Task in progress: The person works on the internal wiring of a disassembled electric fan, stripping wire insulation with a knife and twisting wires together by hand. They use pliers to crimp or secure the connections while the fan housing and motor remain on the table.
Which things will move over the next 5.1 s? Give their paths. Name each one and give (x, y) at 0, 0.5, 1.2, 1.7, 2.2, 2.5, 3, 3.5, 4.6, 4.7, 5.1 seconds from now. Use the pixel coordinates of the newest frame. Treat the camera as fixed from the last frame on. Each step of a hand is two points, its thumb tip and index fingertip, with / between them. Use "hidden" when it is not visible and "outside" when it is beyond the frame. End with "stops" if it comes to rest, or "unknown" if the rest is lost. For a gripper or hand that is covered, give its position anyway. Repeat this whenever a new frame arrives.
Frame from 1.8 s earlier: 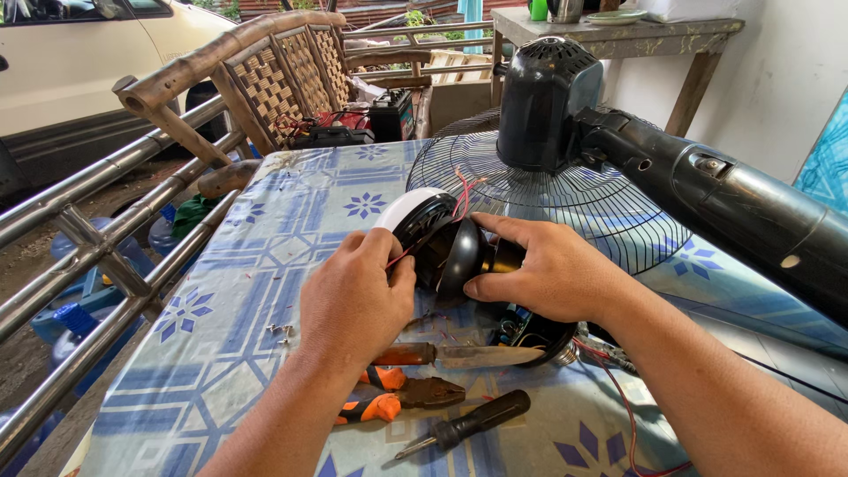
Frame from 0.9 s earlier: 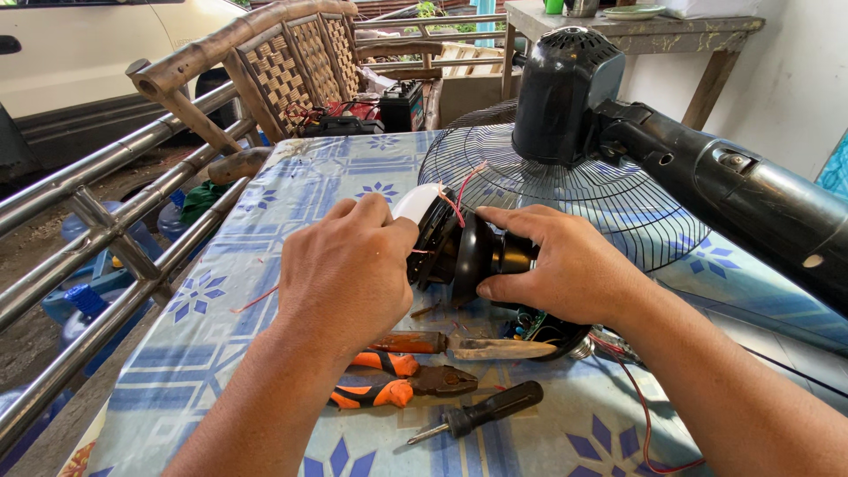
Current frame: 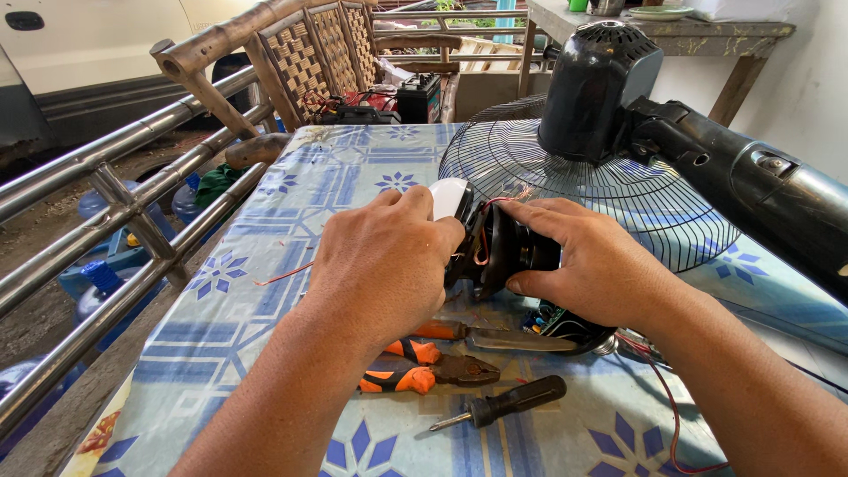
disassembled black lamp with white dome and red wires: (482, 241) (482, 242) (482, 234) (481, 223) (477, 224) (473, 224) (477, 231) (475, 248) (483, 247) stops
left hand: (432, 274)/(442, 251) (443, 282)/(452, 257) (446, 244)/(443, 230) (456, 253)/(427, 197) (453, 243)/(433, 217) (452, 243)/(426, 214) (467, 251)/(420, 226) (412, 219)/(417, 211) (450, 242)/(467, 244) (456, 237)/(471, 241) (463, 235)/(469, 241)
right hand: (511, 291)/(498, 200) (514, 285)/(504, 208) (472, 278)/(506, 181) (481, 264)/(501, 189) (486, 256)/(514, 211) (505, 252)/(507, 191) (508, 261)/(508, 244) (494, 256)/(506, 236) (501, 236)/(503, 230) stops

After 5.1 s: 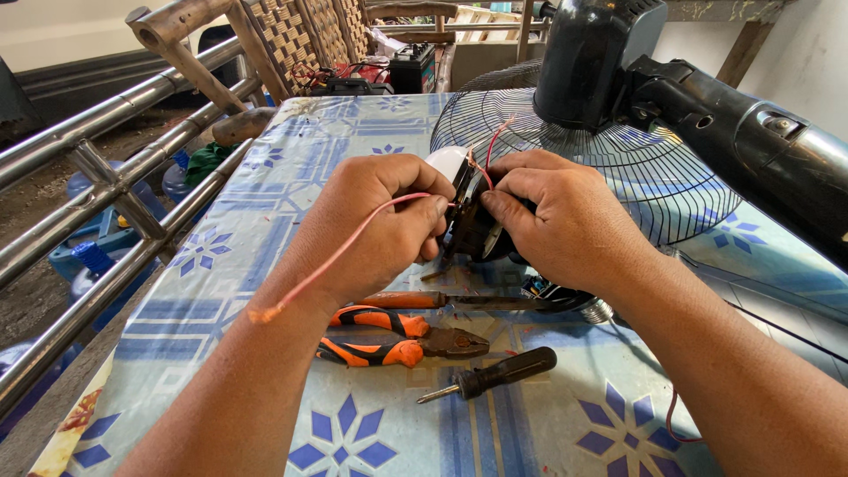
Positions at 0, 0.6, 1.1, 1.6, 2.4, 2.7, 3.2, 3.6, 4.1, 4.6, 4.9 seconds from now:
left hand: (449, 200)/(456, 207) (447, 189)/(451, 201) (439, 183)/(439, 193) (446, 174)/(442, 193) (448, 171)/(441, 195) (446, 174)/(442, 195) (458, 177)/(440, 193) (465, 184)/(445, 198) (468, 192)/(452, 204) (455, 187)/(441, 191) (453, 203)/(446, 201)
right hand: (488, 199)/(491, 194) (489, 201)/(490, 198) (491, 202)/(490, 201) (489, 202)/(490, 200) (490, 200)/(491, 199) (492, 198)/(490, 197) (491, 199)/(490, 197) (488, 231)/(489, 209) (480, 239)/(486, 210) stops

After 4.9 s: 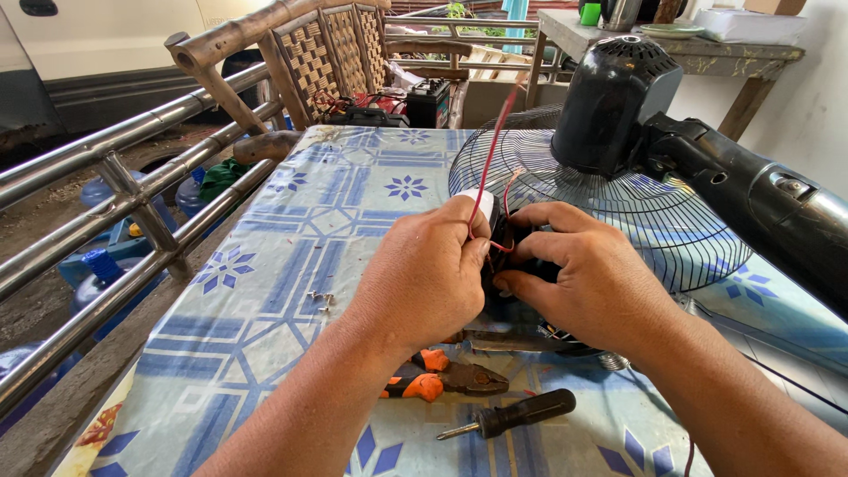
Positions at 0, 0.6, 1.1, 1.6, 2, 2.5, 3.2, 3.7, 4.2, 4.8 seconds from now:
disassembled black lamp with white dome and red wires: (496, 252) (493, 255) (499, 260) (497, 252) (509, 258) (516, 264) (519, 265) stops
left hand: (483, 246)/(477, 243) (482, 241)/(477, 236) (479, 238)/(469, 231) (478, 240)/(470, 236) (492, 247)/(487, 237) (505, 259)/(502, 253) (509, 257)/(498, 256) (519, 263)/(511, 255) (512, 254)/(501, 259) (519, 253)/(513, 249)
right hand: (507, 286)/(506, 256) (505, 277)/(509, 249) (506, 250)/(524, 200) (513, 217)/(493, 191) (519, 252)/(502, 232) (523, 262)/(509, 249) stops

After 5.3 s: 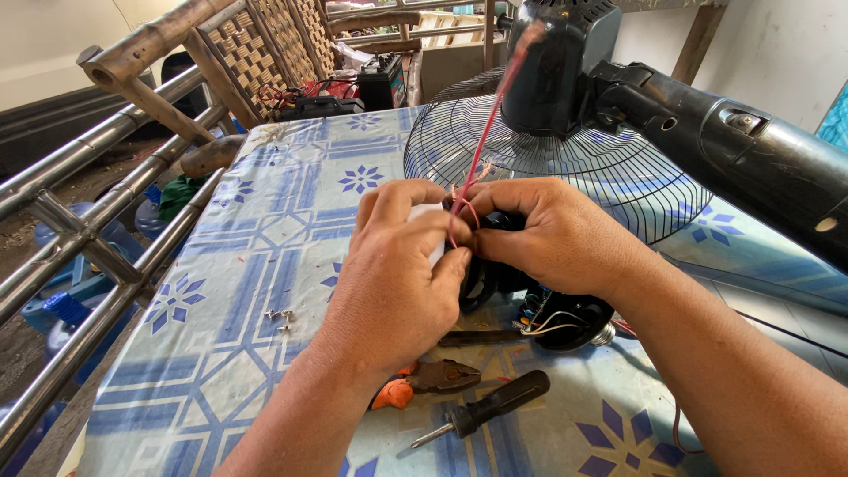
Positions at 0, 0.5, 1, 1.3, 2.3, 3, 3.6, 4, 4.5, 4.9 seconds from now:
disassembled black lamp with white dome and red wires: (474, 261) (468, 261) (468, 258) (467, 256) (463, 248) (456, 251) (461, 252) (461, 256) (463, 254) (472, 253)
left hand: (464, 255)/(459, 247) (459, 228)/(454, 224) (462, 227)/(450, 222) (460, 221)/(452, 218) (454, 212)/(451, 209) (447, 213)/(444, 208) (444, 211)/(439, 206) (450, 214)/(450, 209) (438, 210)/(434, 204) (446, 196)/(439, 192)
right hand: (469, 242)/(458, 231) (467, 241)/(455, 215) (473, 248)/(488, 224) (470, 302)/(492, 214) (465, 290)/(465, 232) (477, 276)/(472, 239) (488, 263)/(479, 243) (492, 235)/(485, 225) (491, 231)/(486, 222) (499, 248)/(481, 239)

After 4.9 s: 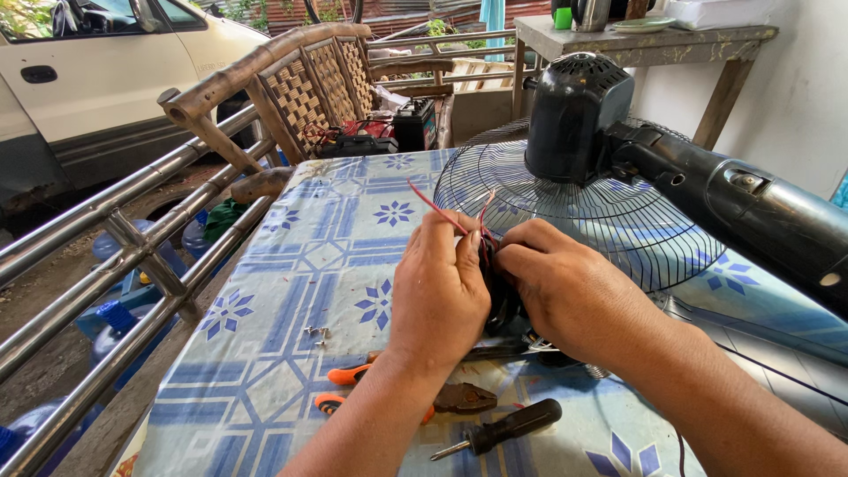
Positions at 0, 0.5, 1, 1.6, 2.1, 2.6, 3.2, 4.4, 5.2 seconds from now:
left hand: (473, 230)/(467, 227) (475, 237)/(473, 237) (485, 239)/(476, 242) (492, 254)/(489, 254) (485, 262)/(488, 252) (486, 243)/(485, 236) (502, 271)/(497, 260) (474, 294)/(459, 295) (479, 192)/(489, 188)
right hand: (518, 278)/(502, 269) (513, 286)/(499, 278) (516, 267)/(509, 255) (521, 280)/(512, 272) (530, 281)/(522, 274) (519, 289)/(514, 284) (524, 260)/(516, 263) stops

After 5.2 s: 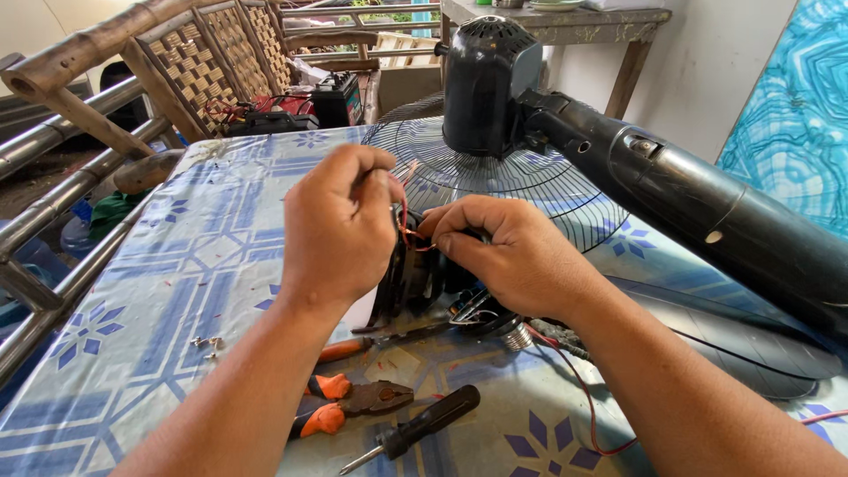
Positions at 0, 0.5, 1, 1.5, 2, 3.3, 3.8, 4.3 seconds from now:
left hand: (381, 166)/(394, 161) (386, 203)/(397, 190) (381, 199)/(383, 203) (380, 208)/(385, 208) (388, 212)/(400, 207) (398, 218)/(401, 224) (402, 223)/(403, 226) (397, 219)/(392, 222)
right hand: (443, 241)/(430, 241) (440, 262)/(433, 256) (449, 281)/(435, 268) (441, 268)/(443, 258) (442, 265)/(447, 269) (448, 252)/(443, 252) (442, 243)/(442, 241) (436, 253)/(426, 252)

